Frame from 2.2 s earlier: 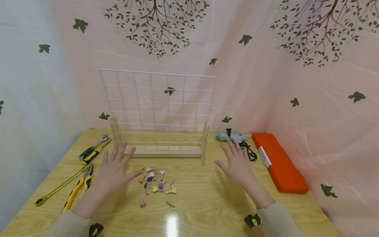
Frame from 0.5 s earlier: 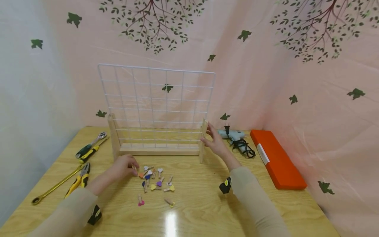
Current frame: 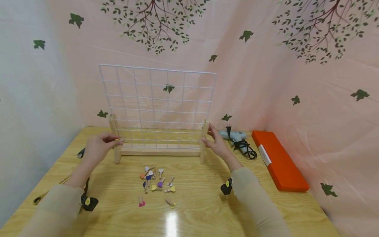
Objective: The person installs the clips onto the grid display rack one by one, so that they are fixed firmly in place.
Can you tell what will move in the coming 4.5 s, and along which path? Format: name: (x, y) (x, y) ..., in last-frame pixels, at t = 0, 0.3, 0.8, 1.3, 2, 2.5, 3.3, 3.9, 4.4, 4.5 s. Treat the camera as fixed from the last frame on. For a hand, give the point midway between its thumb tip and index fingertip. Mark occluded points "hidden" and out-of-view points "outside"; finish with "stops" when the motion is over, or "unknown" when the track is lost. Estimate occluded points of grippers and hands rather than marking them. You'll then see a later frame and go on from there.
yellow heart clip: (121, 140) (105, 117) (110, 110) (110, 112) stops
orange heart clip: (143, 176) (143, 176) (143, 176) (143, 176) (143, 176) (143, 176) (143, 177) (129, 144) (102, 106) (102, 105)
left hand: (123, 140) (105, 117) (110, 110) (108, 110) (109, 116) (140, 164) (145, 177) (127, 141) (97, 103) (97, 101)

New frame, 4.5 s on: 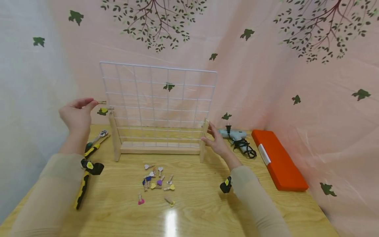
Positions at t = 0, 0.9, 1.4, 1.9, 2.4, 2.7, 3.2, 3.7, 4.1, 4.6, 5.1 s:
pink heart clip: (141, 200) (141, 200) (141, 200) (141, 200) (139, 201) (138, 195) (136, 171) (160, 180) (160, 180) (158, 178) (139, 139)
left hand: (96, 99) (102, 100) (136, 150) (145, 201) (143, 202) (141, 195) (139, 171) (147, 174) (160, 183) (158, 180) (140, 139)

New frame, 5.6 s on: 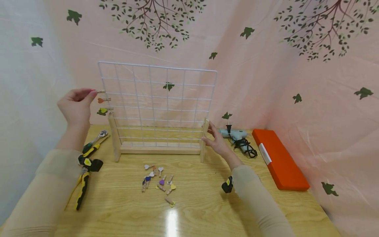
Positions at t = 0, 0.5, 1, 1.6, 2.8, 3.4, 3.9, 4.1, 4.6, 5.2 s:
dark blue heart clip: (144, 184) (144, 184) (144, 184) (144, 184) (125, 131) (87, 74) (98, 73) stops
left hand: (95, 90) (97, 85) (98, 92) (138, 155) (125, 128) (81, 68) (92, 68) (92, 69) (129, 105) (151, 167)

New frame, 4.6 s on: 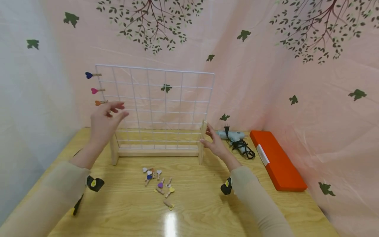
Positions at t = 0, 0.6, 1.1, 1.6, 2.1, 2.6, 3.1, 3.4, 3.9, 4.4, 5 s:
white heart clip: (146, 170) (146, 170) (144, 168) (135, 121) (102, 63) stops
white heart clip: (149, 173) (149, 173) (149, 173) (149, 173) (149, 173) (149, 173) (149, 173) (149, 173) (149, 173) (149, 174) (144, 139)
left hand: (127, 107) (149, 170) (146, 169) (135, 118) (99, 54) (102, 54) (113, 66) (137, 114) (149, 161) (151, 173) (147, 136)

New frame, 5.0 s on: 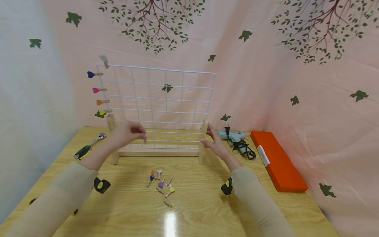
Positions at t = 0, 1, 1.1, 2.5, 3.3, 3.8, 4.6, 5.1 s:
white heart clip: (144, 138) (124, 65) stops
dark blue heart clip: (151, 180) (151, 180) (151, 180) (151, 180) (149, 180) (147, 146) (141, 64) (141, 66)
left hand: (147, 136) (124, 56) (124, 57) (155, 181) (151, 183) (151, 144) (142, 56) (143, 59)

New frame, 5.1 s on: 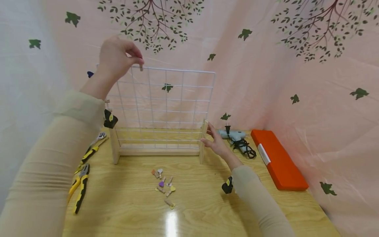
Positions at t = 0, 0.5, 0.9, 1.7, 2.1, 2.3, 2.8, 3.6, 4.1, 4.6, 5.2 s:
orange heart clip: (155, 173) (155, 173) (155, 173) (155, 173) (154, 165) (155, 143) (151, 73) (158, 66) stops
left hand: (143, 58) (150, 80) (160, 147) (157, 175) (156, 162) (156, 142) (150, 68) (161, 59) (127, 78) (107, 119) (109, 129)

